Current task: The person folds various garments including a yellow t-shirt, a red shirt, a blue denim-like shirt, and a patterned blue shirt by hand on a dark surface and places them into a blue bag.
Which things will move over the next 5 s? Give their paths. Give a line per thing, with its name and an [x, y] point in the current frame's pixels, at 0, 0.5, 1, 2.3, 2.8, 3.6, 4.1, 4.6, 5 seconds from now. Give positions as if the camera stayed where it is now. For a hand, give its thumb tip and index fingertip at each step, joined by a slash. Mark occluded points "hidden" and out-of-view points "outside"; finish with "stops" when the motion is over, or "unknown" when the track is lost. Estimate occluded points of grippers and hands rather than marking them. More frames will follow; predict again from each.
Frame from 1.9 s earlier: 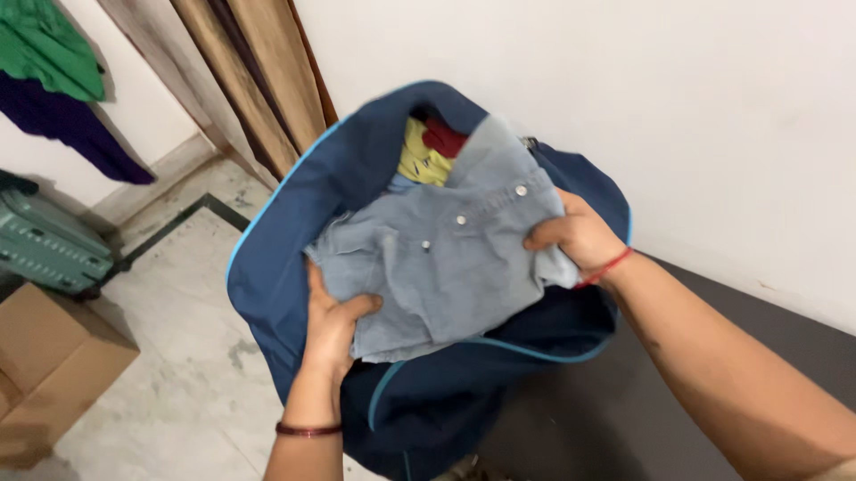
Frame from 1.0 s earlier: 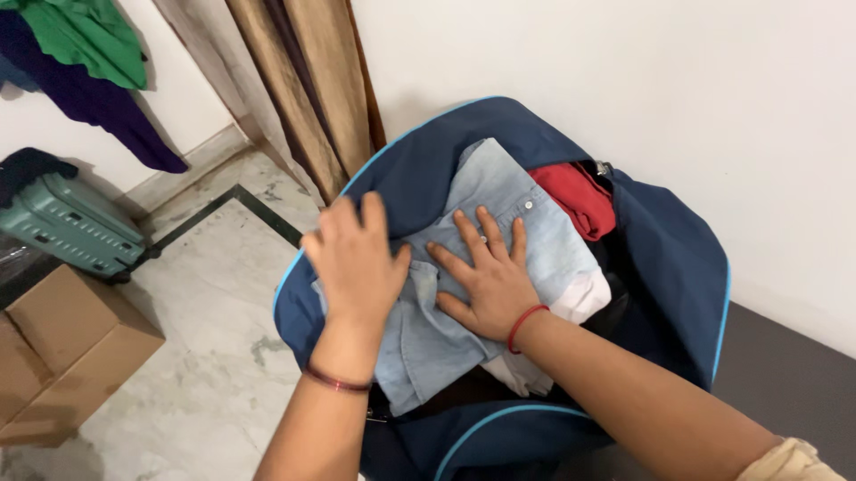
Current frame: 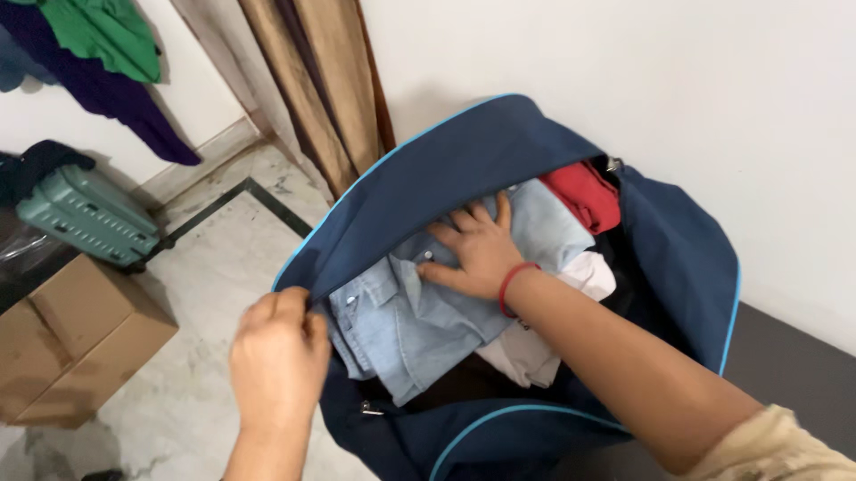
light blue denim shirt: [435, 294] [481, 251] [470, 242] hidden hidden hidden hidden hidden hidden
left hand: [310, 314]/[306, 294] [427, 312]/[421, 284] [521, 248]/[501, 195] outside outside outside outside outside outside
right hand: [419, 282]/[425, 232] [461, 291]/[449, 274] [579, 314]/[583, 291] outside outside outside unknown

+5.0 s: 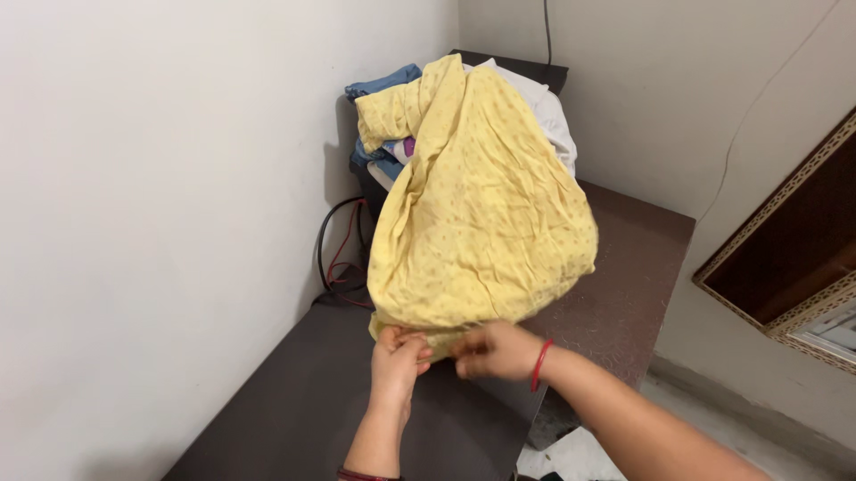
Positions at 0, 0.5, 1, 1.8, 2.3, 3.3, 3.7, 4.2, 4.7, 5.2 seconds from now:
patterned blue shirt: [377, 114] [377, 114] [385, 363] outside outside outside outside hidden outside outside
yellow t-shirt: [475, 214] [447, 230] [449, 407] outside outside outside outside outside [332, 405] [351, 403]
bunch of red and white clothes: [542, 120] [532, 114] [469, 304] [445, 350] [429, 351] [335, 414] outside outside [405, 335] [387, 357]
left hand: [419, 335]/[420, 329] [408, 347]/[409, 341] [403, 354]/[405, 344] [327, 368]/[337, 357] outside outside outside outside outside outside
right hand: [462, 361]/[459, 342] [479, 186]/[512, 144] [471, 359]/[468, 325] [471, 325]/[447, 314] [453, 343]/[449, 326] [440, 368]/[437, 348] [381, 419]/[402, 426] [384, 331]/[358, 350] [411, 376]/[400, 359] [419, 403]/[403, 377]

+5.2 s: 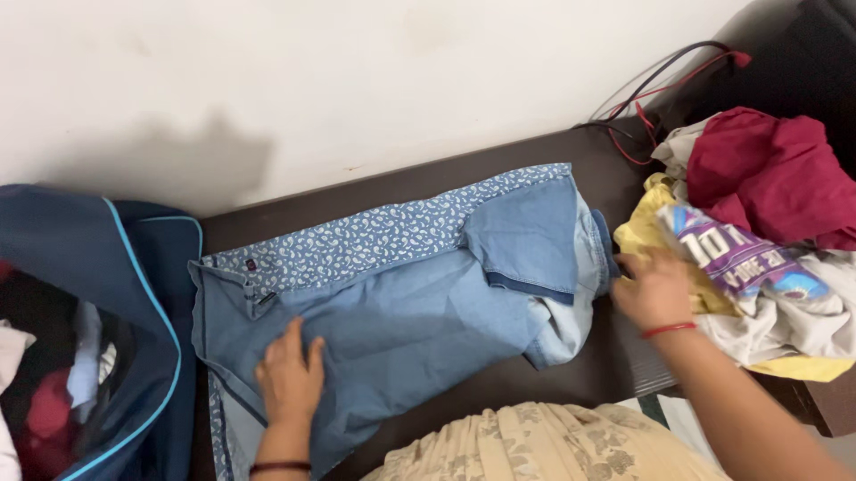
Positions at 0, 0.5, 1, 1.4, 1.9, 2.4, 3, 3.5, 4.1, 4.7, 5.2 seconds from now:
patterned blue shirt: [399, 307] [390, 296] [398, 280] [397, 270] [421, 299] [427, 294] [393, 205] [407, 288] [422, 292] [414, 289] [408, 263]
yellow t-shirt: [653, 234] [656, 267] stops
left hand: [325, 342]/[301, 315] [290, 294]/[251, 272] [275, 412]/[227, 422] [312, 403]/[258, 396] [292, 382]/[225, 414] [283, 376]/[294, 373] [104, 318]/[83, 283] [238, 394]/[193, 412] [264, 422]/[231, 419] [201, 382]/[227, 371] [236, 376]/[227, 381]
right hand: [612, 285]/[617, 256] [581, 206]/[578, 195] [576, 281]/[585, 273] [556, 274]/[561, 272] [653, 275]/[625, 281] [587, 323]/[578, 316] [721, 211]/[688, 187] [616, 345]/[608, 339] [650, 390]/[649, 387] [668, 298]/[643, 304] [623, 282]/[623, 283]

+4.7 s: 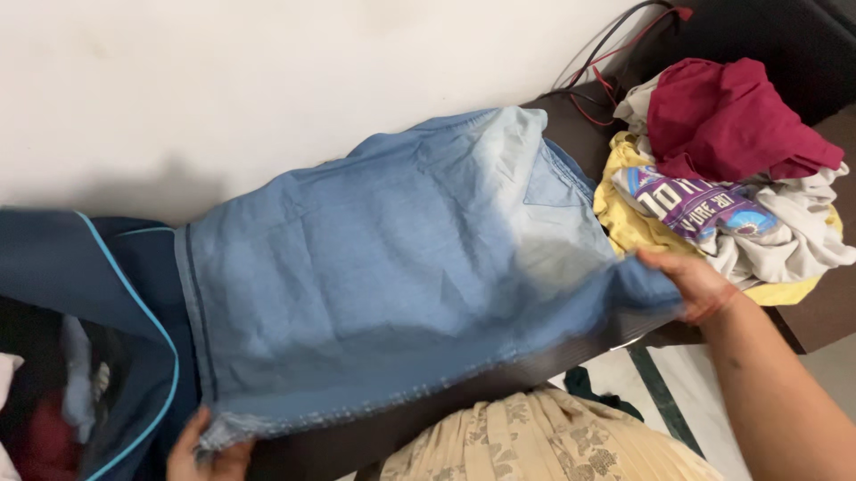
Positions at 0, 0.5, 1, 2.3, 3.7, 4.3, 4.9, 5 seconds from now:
patterned blue shirt: [401, 274] [392, 250] [388, 247] [390, 264] [403, 284] [403, 284] [387, 278] [397, 284]
left hand: [195, 392]/[222, 380] [231, 383]/[222, 390] [247, 379]/[244, 384] [264, 379]/[247, 359] [373, 357]/[336, 326] [284, 301]/[252, 284] [235, 274]/[228, 259] [234, 306]/[222, 286]
right hand: [646, 250]/[624, 259] [603, 243]/[603, 244] [573, 229]/[593, 221] [537, 199]/[535, 201] [508, 290]/[506, 246] [529, 167]/[535, 153] [507, 133]/[502, 123] [540, 159]/[536, 150]

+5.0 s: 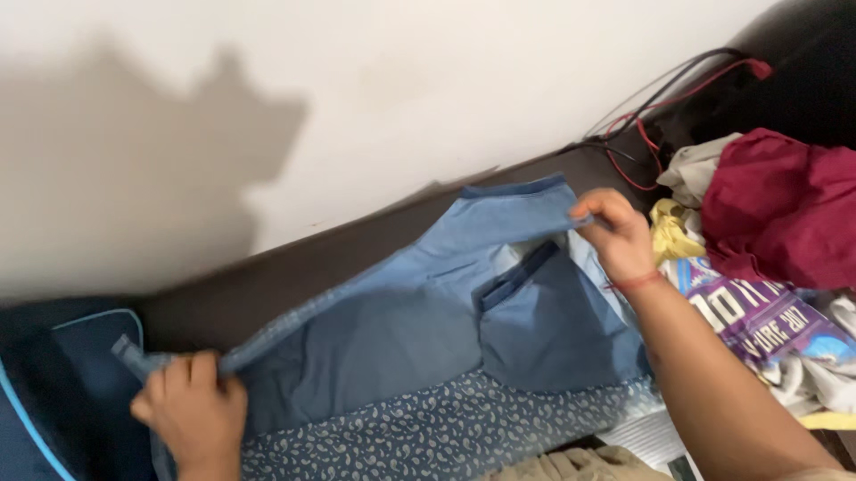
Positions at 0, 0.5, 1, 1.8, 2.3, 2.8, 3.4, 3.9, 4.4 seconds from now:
patterned blue shirt: [408, 354] [404, 377] [417, 368] [451, 376] [412, 405] [391, 392] [405, 387] [395, 394] [453, 364]
left hand: [226, 378]/[214, 356] [243, 429]/[232, 431] [225, 435]/[190, 423] [232, 462]/[192, 450] [245, 418]/[195, 404] [380, 422]/[375, 403] [494, 417]/[494, 397] [457, 380]/[453, 363] [246, 461]/[216, 472]
right hand: [580, 231]/[577, 221] [564, 297]/[568, 265] [640, 342]/[625, 337] [541, 340]/[554, 292] [542, 305]/[556, 264] [614, 363]/[624, 345] [618, 427]/[600, 409] [567, 331]/[567, 332] [496, 406]/[487, 354]

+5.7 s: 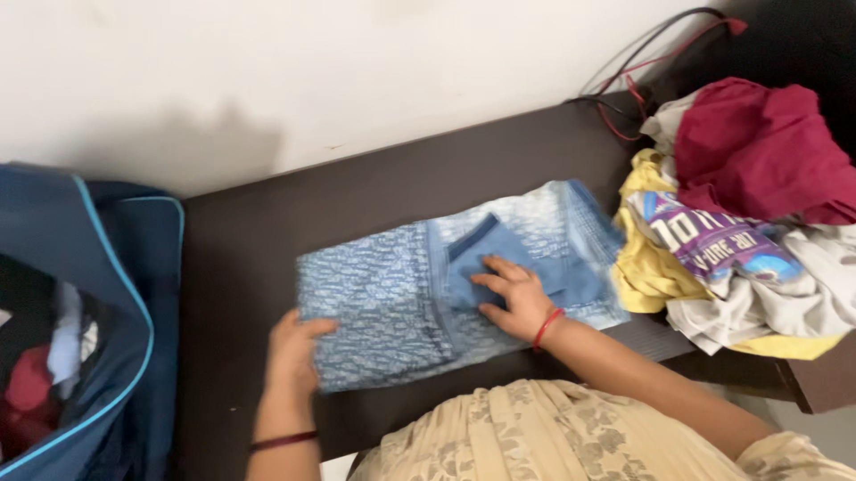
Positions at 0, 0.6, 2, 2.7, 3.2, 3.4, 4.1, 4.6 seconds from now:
patterned blue shirt: [455, 287] [463, 269] [433, 280] [406, 308] [345, 324] [267, 327] outside outside
left hand: [331, 321]/[327, 304] [529, 282]/[505, 236] [348, 323]/[347, 305] [353, 360]/[334, 339] [252, 419]/[231, 377] [110, 473]/[62, 422] outside outside
right hand: [484, 308]/[473, 274] [556, 249]/[517, 256] [521, 273]/[524, 261] [439, 321]/[444, 290] [382, 342]/[365, 321] [320, 352]/[298, 333] outside outside

